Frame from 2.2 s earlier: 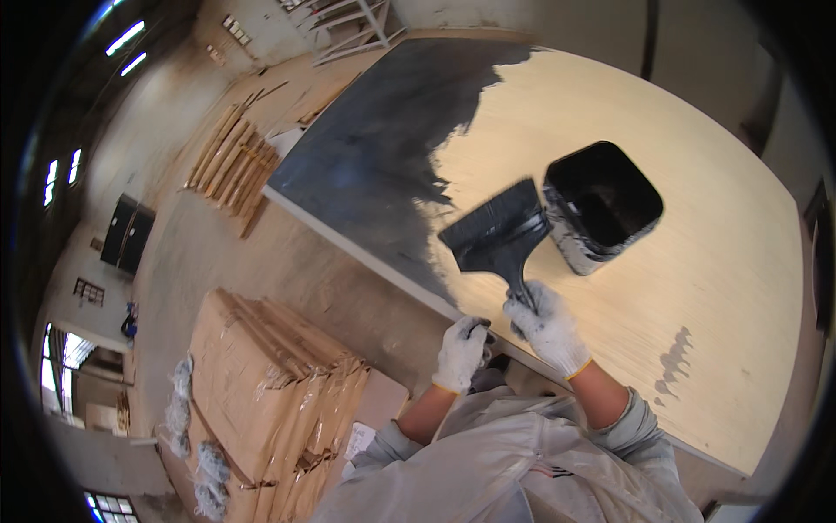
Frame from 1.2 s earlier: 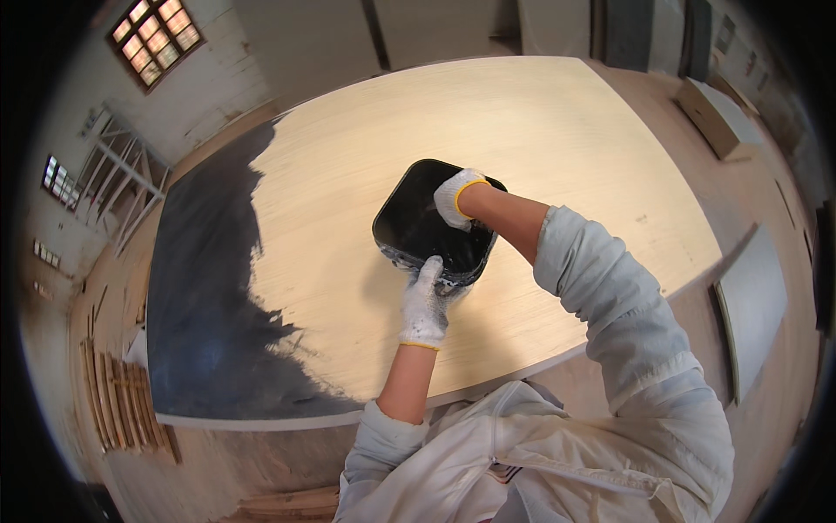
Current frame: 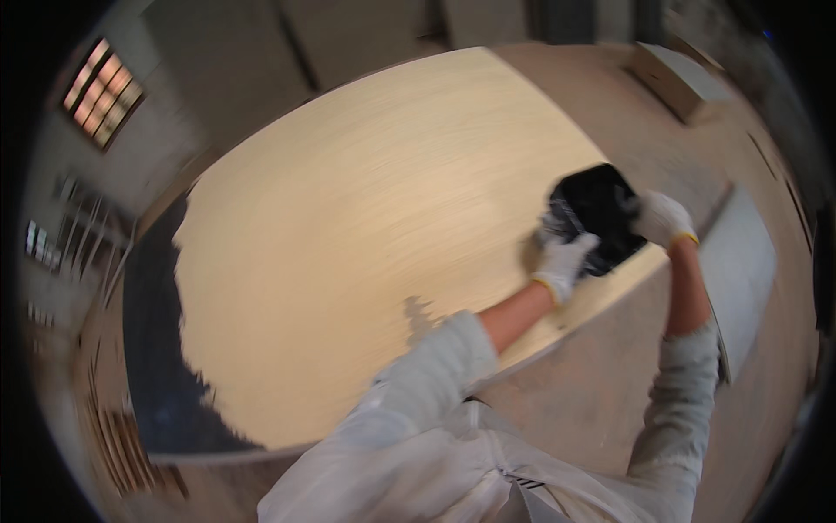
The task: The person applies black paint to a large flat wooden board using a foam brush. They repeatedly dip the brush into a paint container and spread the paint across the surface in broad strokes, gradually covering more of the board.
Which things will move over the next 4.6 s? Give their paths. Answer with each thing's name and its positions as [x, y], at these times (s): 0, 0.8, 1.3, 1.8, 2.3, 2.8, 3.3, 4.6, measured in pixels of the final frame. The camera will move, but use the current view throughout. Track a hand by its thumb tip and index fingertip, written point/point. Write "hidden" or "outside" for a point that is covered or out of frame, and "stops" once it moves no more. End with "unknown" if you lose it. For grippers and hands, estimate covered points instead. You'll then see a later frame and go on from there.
wide black paint brush: [622, 216] [409, 202] [200, 322] [376, 183] [245, 266] [432, 190] [312, 210] [206, 247]
square black paint bucket: [590, 220] [573, 235] stops
left hand: [593, 238]/[588, 231] [332, 408]/[321, 398] [317, 434]/[304, 420] [324, 434]/[312, 420] [306, 435]/[299, 422] [301, 437]/[295, 425] [306, 437]/[299, 426] [327, 438]/[318, 421]
right hand: [640, 223]/[635, 216] [433, 223]/[435, 199] [204, 332]/[212, 325] [358, 215]/[370, 211] [250, 284]/[259, 278] [428, 207]/[431, 199] [333, 218]/[332, 206] [209, 257]/[214, 254]

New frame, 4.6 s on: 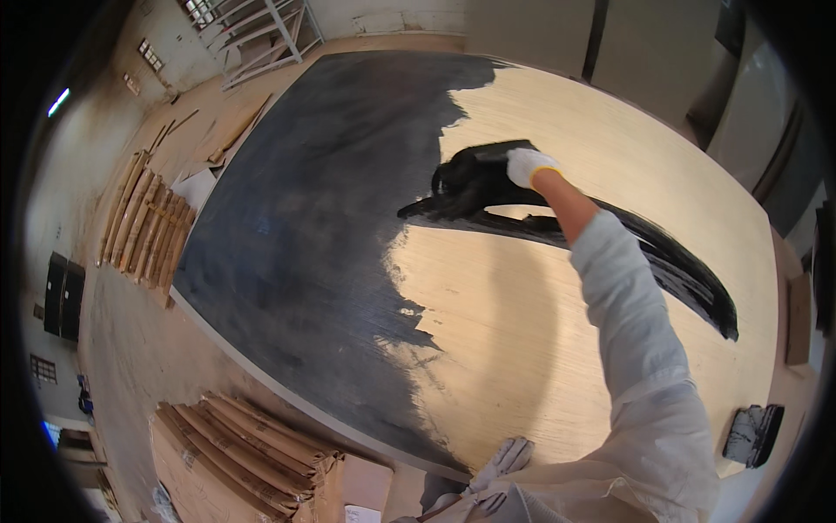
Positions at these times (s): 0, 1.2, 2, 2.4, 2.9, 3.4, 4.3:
wide black paint brush: [503, 153] [460, 136] [539, 177] [562, 192] [646, 212] [639, 228] [702, 247]
left hand: [517, 470]/[527, 452] [518, 468]/[526, 450] [507, 469]/[515, 451] [511, 469]/[515, 457] [513, 468]/[519, 456] [509, 468]/[514, 457] [505, 449]/[510, 453]
right hand: [502, 168]/[502, 168] [461, 156]/[463, 157] [552, 188]/[549, 189] [574, 213]/[572, 208] [638, 230]/[636, 229] [649, 254]/[647, 247] [688, 260]/[684, 263]

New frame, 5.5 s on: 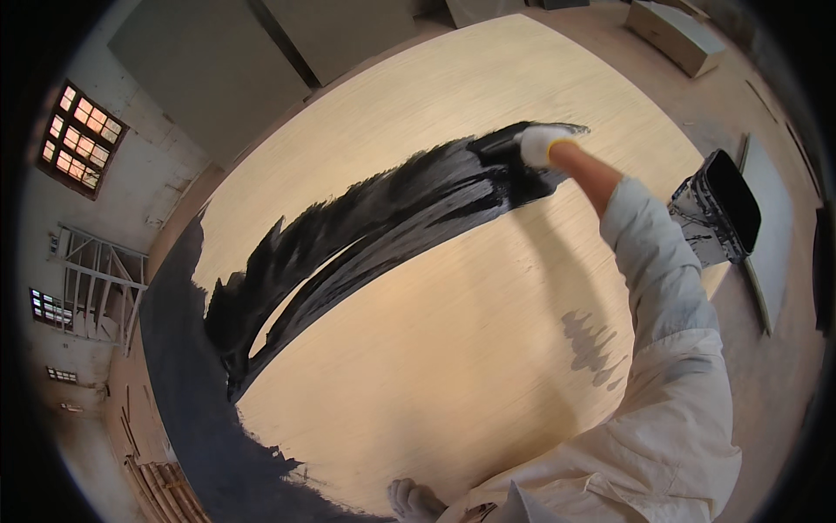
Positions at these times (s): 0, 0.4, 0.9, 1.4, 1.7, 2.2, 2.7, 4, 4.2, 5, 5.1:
wide black paint brush: [503, 144] [521, 165] [490, 142] [448, 132] [417, 178] [356, 192] [316, 214] [256, 262] [267, 234] [236, 364] [252, 397]
left hand: [430, 494]/[420, 489] [433, 492]/[425, 489] [429, 488]/[421, 488] [433, 483]/[425, 484] [437, 486]/[427, 487] [431, 483]/[427, 484] [433, 485]/[425, 484] [439, 485]/[430, 482] [441, 484]/[436, 482] [448, 484]/[437, 474] [448, 483]/[439, 473]
right hand: [530, 147]/[526, 143] [553, 160]/[541, 152] [507, 149]/[505, 148] [464, 143]/[468, 142] [436, 175]/[431, 169] [376, 198]/[376, 191] [330, 224]/[337, 221] [268, 256]/[272, 251] [284, 228]/[288, 222] [251, 365]/[250, 360] [264, 382]/[263, 376]

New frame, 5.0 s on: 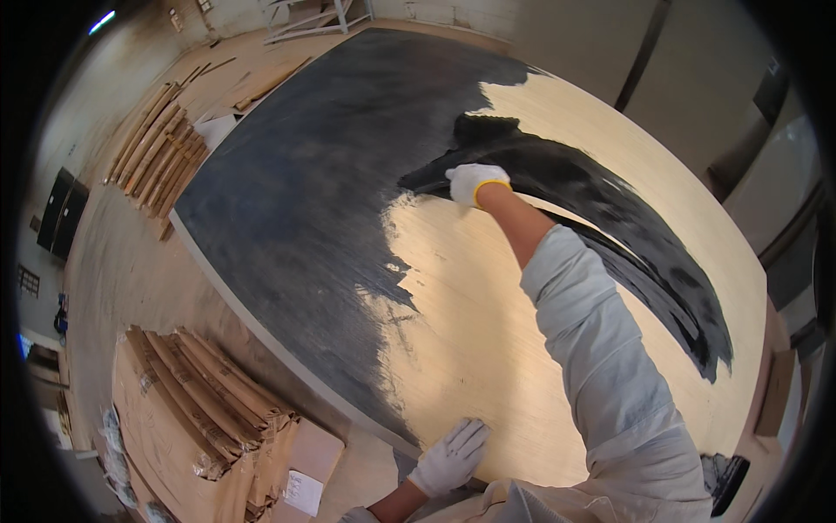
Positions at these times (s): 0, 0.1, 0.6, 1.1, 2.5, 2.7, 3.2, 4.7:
wide black paint brush: [436, 174] [410, 209] [500, 206] [597, 238] [610, 193] [619, 256] [638, 264] [722, 366]
left hand: [478, 459]/[481, 445] [477, 459]/[481, 445] [478, 457]/[483, 444] [472, 457]/[479, 448] [464, 467]/[477, 450] [464, 471]/[474, 454] [461, 459]/[471, 445] [458, 441]/[461, 435]
right hand: [454, 194]/[448, 188] [449, 219]/[443, 212] [515, 228]/[514, 225] [583, 254]/[583, 251] [624, 218]/[623, 221] [633, 281]/[630, 276] [632, 278]/[628, 279] [724, 390]/[722, 376]

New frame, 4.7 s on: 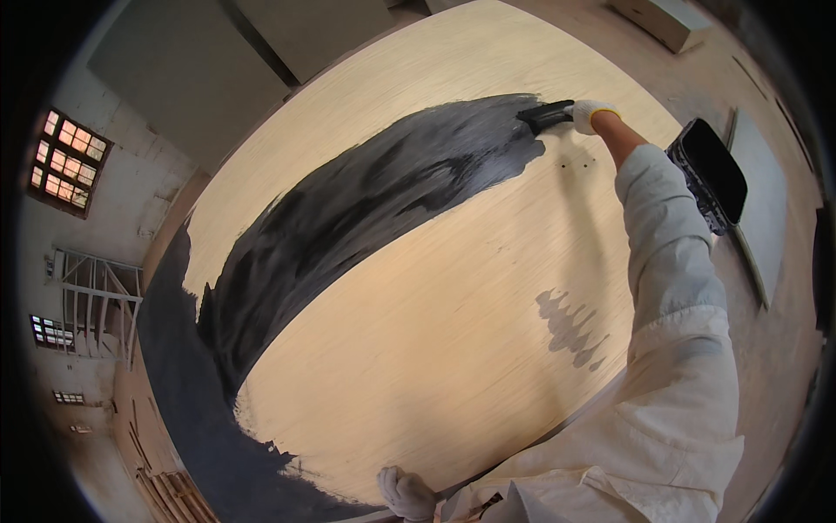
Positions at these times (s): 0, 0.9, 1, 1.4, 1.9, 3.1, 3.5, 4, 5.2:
wide black paint brush: [546, 115] [538, 107] [537, 100] [530, 101] [486, 102] [499, 87] [456, 118] [550, 93] [536, 148]
left hand: [415, 478]/[407, 476] [409, 476]/[410, 478] [411, 473]/[412, 476] [410, 477]/[408, 477] [413, 480]/[408, 475] [414, 480]/[407, 476] [424, 495]/[417, 493] [416, 480]/[408, 477] [415, 482]/[411, 483]
right hand: [579, 124]/[561, 117] [569, 114]/[555, 108] [567, 110]/[555, 102] [562, 107]/[545, 101] [528, 99]/[520, 97] [503, 103]/[505, 101] [509, 111]/[510, 111] [569, 107]/[571, 107] [585, 148]/[562, 144]

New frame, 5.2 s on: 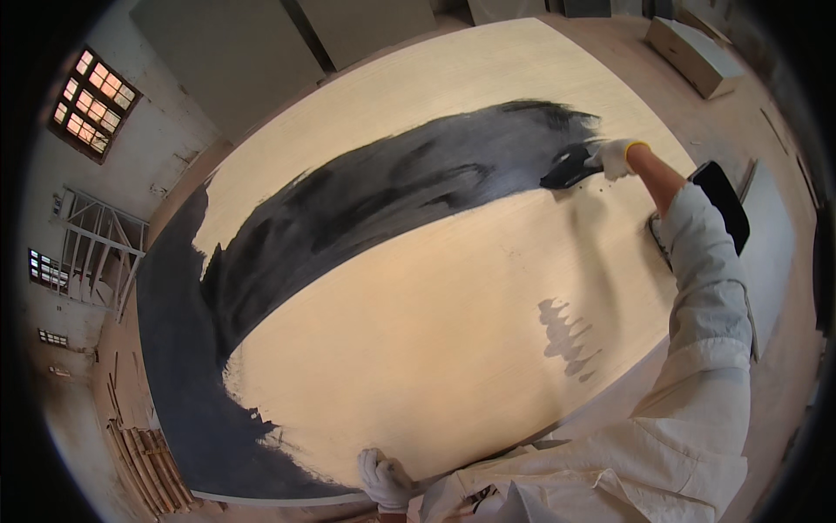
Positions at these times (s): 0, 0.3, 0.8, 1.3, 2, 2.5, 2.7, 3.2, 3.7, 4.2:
wide black paint brush: [568, 167] [560, 168] [603, 152] [552, 180] [317, 256] [237, 367] [276, 395] [500, 293] [725, 197] [681, 197]
left hand: [393, 465]/[389, 465] [392, 467]/[390, 464] [392, 460]/[390, 455] [396, 462]/[395, 456] [415, 455]/[409, 449] [421, 463]/[411, 453] [423, 457]/[415, 446] [407, 452]/[402, 442] [377, 449]/[376, 444] [383, 448]/[379, 444]
right hand: [614, 176]/[593, 168] [609, 172]/[580, 161] [642, 164]/[624, 151] [592, 182]/[578, 171] [338, 228]/[322, 235] [241, 338]/[241, 354] [276, 368]/[278, 380] [573, 336]/[549, 292] [742, 222]/[735, 210] [706, 215]/[700, 204]

